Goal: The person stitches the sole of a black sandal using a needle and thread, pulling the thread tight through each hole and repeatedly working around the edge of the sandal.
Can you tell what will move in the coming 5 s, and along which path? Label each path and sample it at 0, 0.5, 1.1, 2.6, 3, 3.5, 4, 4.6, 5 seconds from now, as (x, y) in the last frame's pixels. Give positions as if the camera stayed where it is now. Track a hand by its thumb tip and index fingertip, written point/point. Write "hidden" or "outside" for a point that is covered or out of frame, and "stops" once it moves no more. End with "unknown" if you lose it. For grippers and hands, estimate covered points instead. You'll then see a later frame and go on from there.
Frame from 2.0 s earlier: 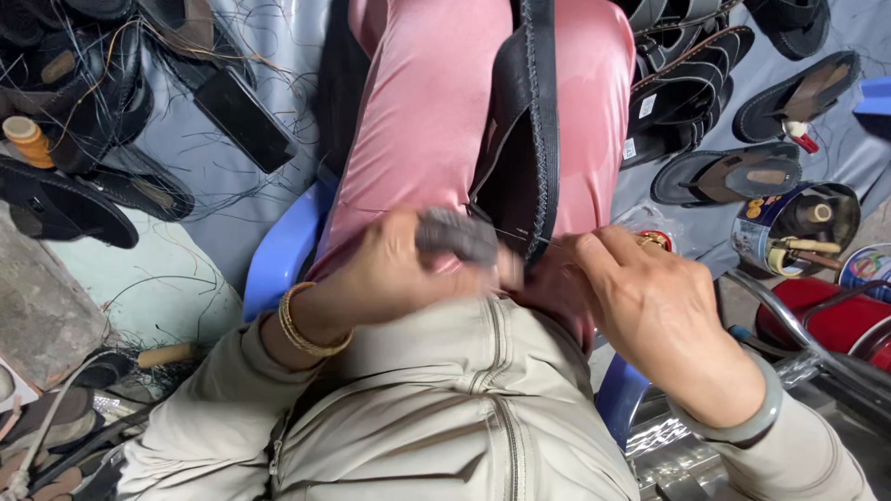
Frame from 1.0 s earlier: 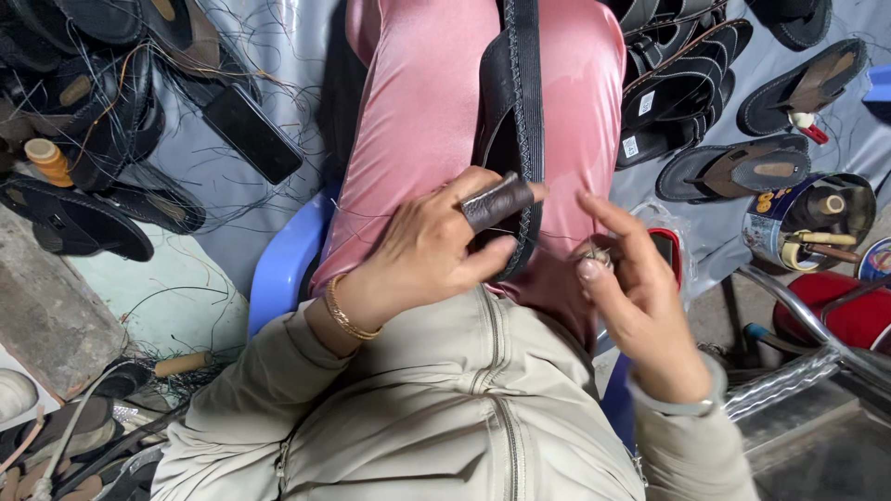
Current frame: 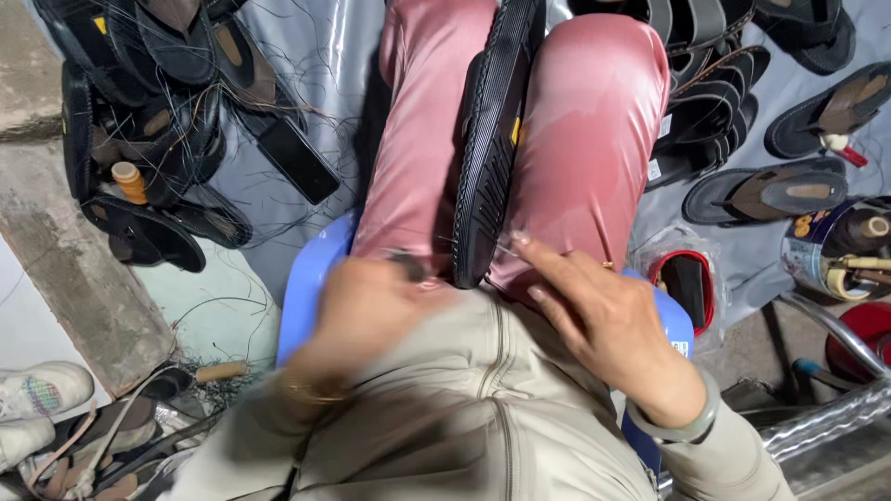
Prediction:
black flip-flop sandal: (490, 139) (478, 152) (471, 150) (467, 158) (466, 150) (469, 150) (471, 156) (473, 149) (470, 140)
wooden-handled stitching awl: (512, 252) (451, 259) (456, 260) (474, 266) (483, 258) (534, 264) (527, 265) (520, 267) (504, 267)
dark stitching thread: (445, 248) (399, 233) (394, 222) (408, 251) (437, 253) (469, 254) (508, 249) (522, 232) (503, 232)
left hand: (422, 271)/(420, 270) (442, 280)/(413, 295) (446, 285)/(409, 297) (401, 285)/(410, 271) (458, 300)/(417, 214) (450, 280)/(420, 200) (445, 278)/(433, 218) (458, 281)/(444, 231) (459, 267)/(444, 235)
right hand: (540, 289)/(526, 243) (479, 291)/(456, 248) (483, 286)/(457, 245) (472, 284)/(464, 234) (480, 292)/(452, 239) (536, 259)/(532, 205) (536, 302)/(515, 261) (501, 285)/(468, 251) (492, 272)/(466, 248)

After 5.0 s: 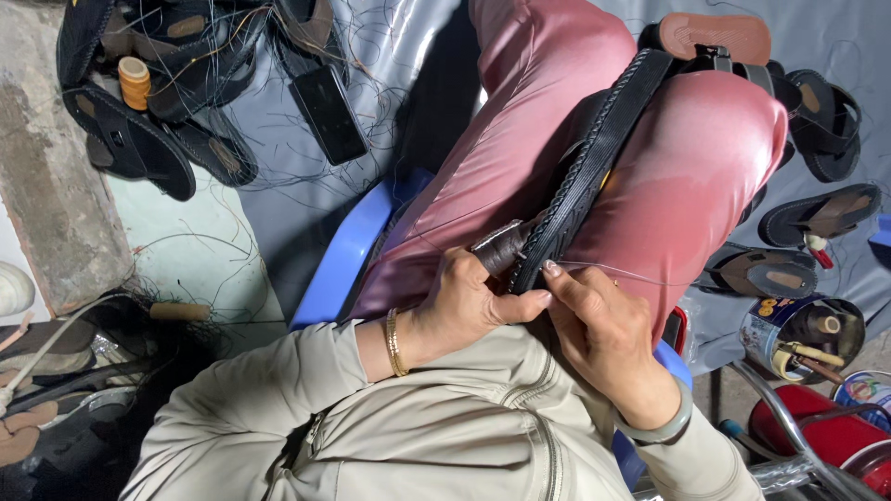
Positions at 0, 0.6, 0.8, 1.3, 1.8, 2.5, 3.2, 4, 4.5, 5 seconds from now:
black flip-flop sandal: (588, 167) (579, 183) (579, 187) (606, 183) (631, 196) (666, 198) (644, 194) (653, 194) (654, 186) (677, 205)
wooden-handled stitching awl: (583, 298) (559, 291) (560, 294) (741, 355) (879, 401) (706, 332) (673, 323) (675, 347) (648, 384) (692, 325)
dark stitching thread: (606, 269) (617, 272) (605, 273) (607, 284) (625, 285) (653, 286) (631, 289) (628, 320) (631, 324) hidden
left hand: (548, 290)/(538, 253) (493, 285)/(510, 268) (490, 283)/(519, 234) (569, 321)/(574, 200) (601, 316)/(631, 210) (645, 301)/(651, 211) (616, 345)/(653, 219) (633, 333)/(669, 220) (634, 326)/(668, 237) (663, 351)/(722, 293)
right hand: (556, 297)/(544, 269) (546, 304)/(569, 274) (543, 307)/(562, 262) (654, 336)/(683, 265) outside (674, 319)/(673, 286) (628, 304)/(631, 280) (643, 337)/(647, 359) (698, 368)/(667, 389) (656, 307)/(686, 275)

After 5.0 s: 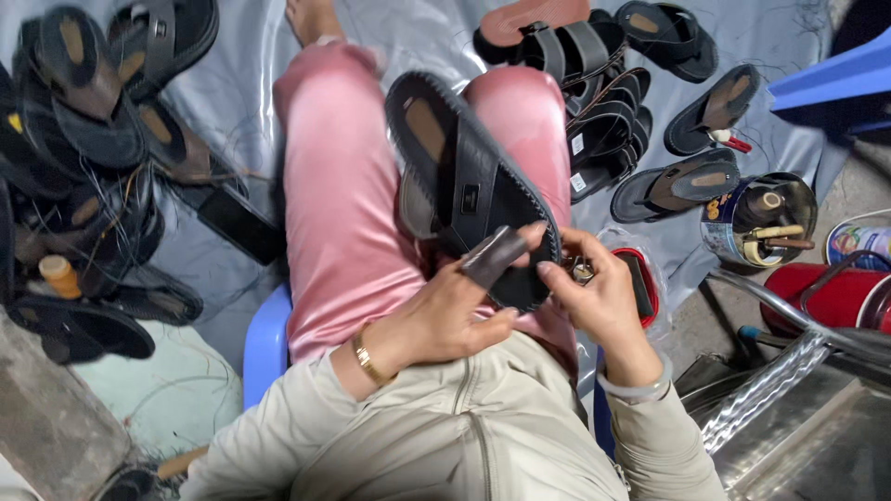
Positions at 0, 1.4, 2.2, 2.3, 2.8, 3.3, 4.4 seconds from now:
black flip-flop sandal: (471, 188) (626, 62) stops
black sandal with brown strap: hidden (500, 101) (534, 124) (548, 92) (457, 231) (445, 215) (467, 238)
wooden-handled stitching awl: (581, 270) (644, 231) hidden hidden hidden hidden (527, 247)
left hand: (517, 312)/(531, 243) (221, 164)/(202, 132) (234, 195)/(218, 177) (212, 196)/(191, 169) (448, 175)/(433, 132) (449, 214)/(432, 197) (446, 303)/(439, 298)
right hand: (546, 269)/(557, 230) (647, 174)/(641, 167) (564, 134)/(579, 133) (585, 124)/(598, 119) (497, 316)/(513, 312) (486, 267)/(489, 266) (488, 244)/(491, 198)

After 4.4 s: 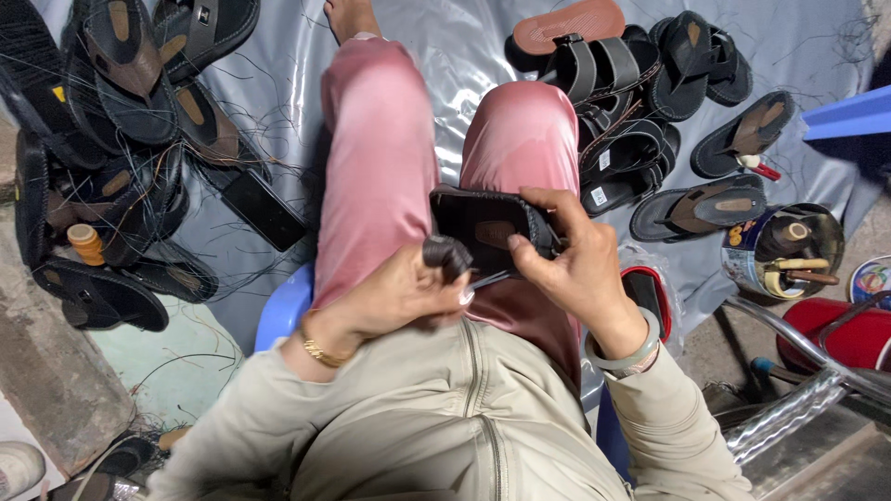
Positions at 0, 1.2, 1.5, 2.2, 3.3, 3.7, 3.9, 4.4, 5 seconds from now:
black sandal with brown strap: (494, 234) (500, 227) (500, 229) (491, 221) (498, 228) (507, 229) (513, 231) (505, 217) (504, 227)
wooden-handled stitching awl: (557, 248) (541, 264) (539, 260) (532, 271) (532, 271) (538, 270) (537, 270) (542, 280) (528, 271)
dark stitching thread: (487, 278) (485, 258) (483, 259) (496, 262) (510, 268) (515, 267) (497, 257) (506, 265) (496, 266)
left hand: (470, 297)/(463, 291) (513, 281)/(514, 193) (510, 282)/(511, 193) (498, 250)/(488, 211) (514, 275)/(514, 191) (524, 277)/(524, 194) (524, 280)/(527, 195) (506, 279)/(474, 219) (491, 281)/(486, 271)
right hand: (516, 241)/(524, 194) (578, 297)/(545, 252) (577, 294)/(544, 251) (564, 304)/(537, 263) (564, 304)/(539, 265) (588, 308)/(546, 263) (558, 297)/(536, 240) (535, 298)/(540, 245) (540, 292)/(533, 250)

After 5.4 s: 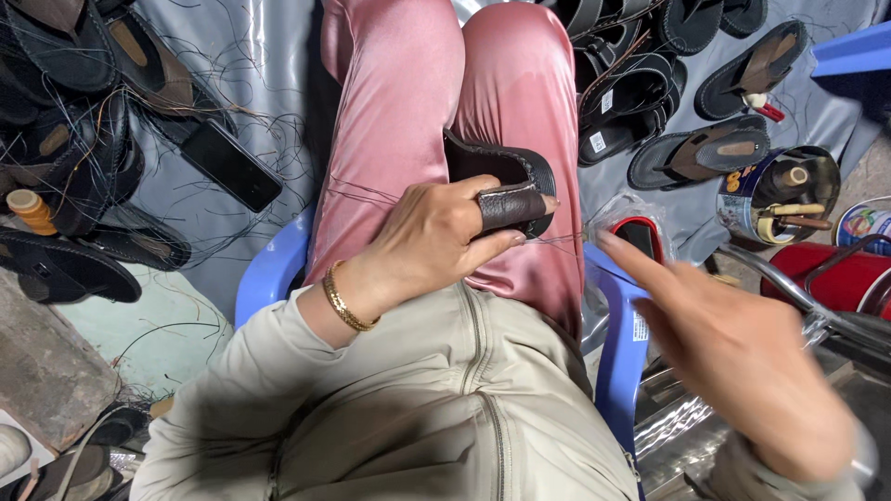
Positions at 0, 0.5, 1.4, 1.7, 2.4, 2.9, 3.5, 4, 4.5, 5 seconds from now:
black sandal with brown strap: (504, 177) (489, 189) (489, 189) (489, 189) (489, 189) (489, 189) (489, 189) (513, 185) stops
wooden-handled stitching awl: (599, 241) (640, 300) (804, 235) (661, 260) (666, 274) (659, 296) (541, 232) (549, 222) (542, 232) (539, 230)
dark stitching thread: (554, 239) (479, 212) (553, 241) (486, 187) (484, 175) (481, 206) (433, 216) (497, 221) (498, 221) (497, 230)
left hand: (518, 239)/(524, 203) (427, 130)/(399, 139) (437, 295)/(438, 295) (370, 3)/(373, 36) outside/(410, 3) (432, 92)/(448, 122) (338, 202)/(328, 204) (523, 242)/(533, 145) (483, 238)/(486, 211) (491, 248)/(495, 228)
right hand: (645, 310)/(618, 244) (604, 310)/(604, 295) (761, 212)/(764, 192) (619, 252)/(615, 270) (687, 244)/(669, 273) (684, 258)/(657, 286) (581, 271)/(549, 217) (588, 264)/(563, 218) (555, 251)/(580, 257) (557, 257)/(548, 201)

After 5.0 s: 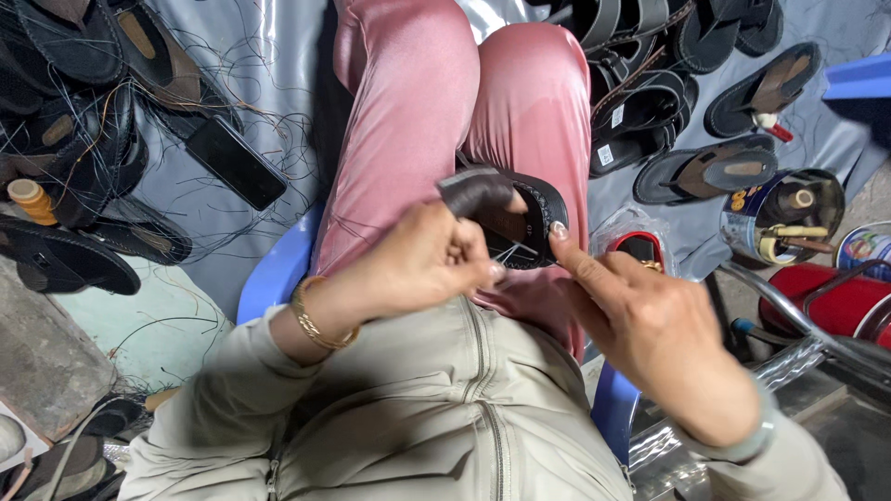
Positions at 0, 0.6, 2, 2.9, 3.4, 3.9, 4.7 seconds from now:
black sandal with brown strap: (521, 216) (516, 224) (519, 208) (507, 203) (503, 167) (489, 183) (489, 183)
wooden-handled stitching awl: (548, 259) (622, 358) hidden (622, 329) (647, 341) (582, 262) (544, 248)
dark stitching thread: (505, 255) (570, 269) (570, 273) (558, 257) (570, 281) (461, 244) (431, 219)
left hand: (498, 273)/(503, 253) (494, 205)/(510, 191) (502, 262)/(527, 231) (282, 6)/(320, 45) (486, 241)/(525, 163) (110, 134)/(117, 117) (163, 181)/(145, 138)
right hand: (565, 286)/(559, 231) (648, 363)/(630, 363) (635, 308)/(622, 264) (667, 264)/(655, 304) (670, 316)/(639, 331) (527, 244)/(553, 179) (581, 298)/(557, 241)

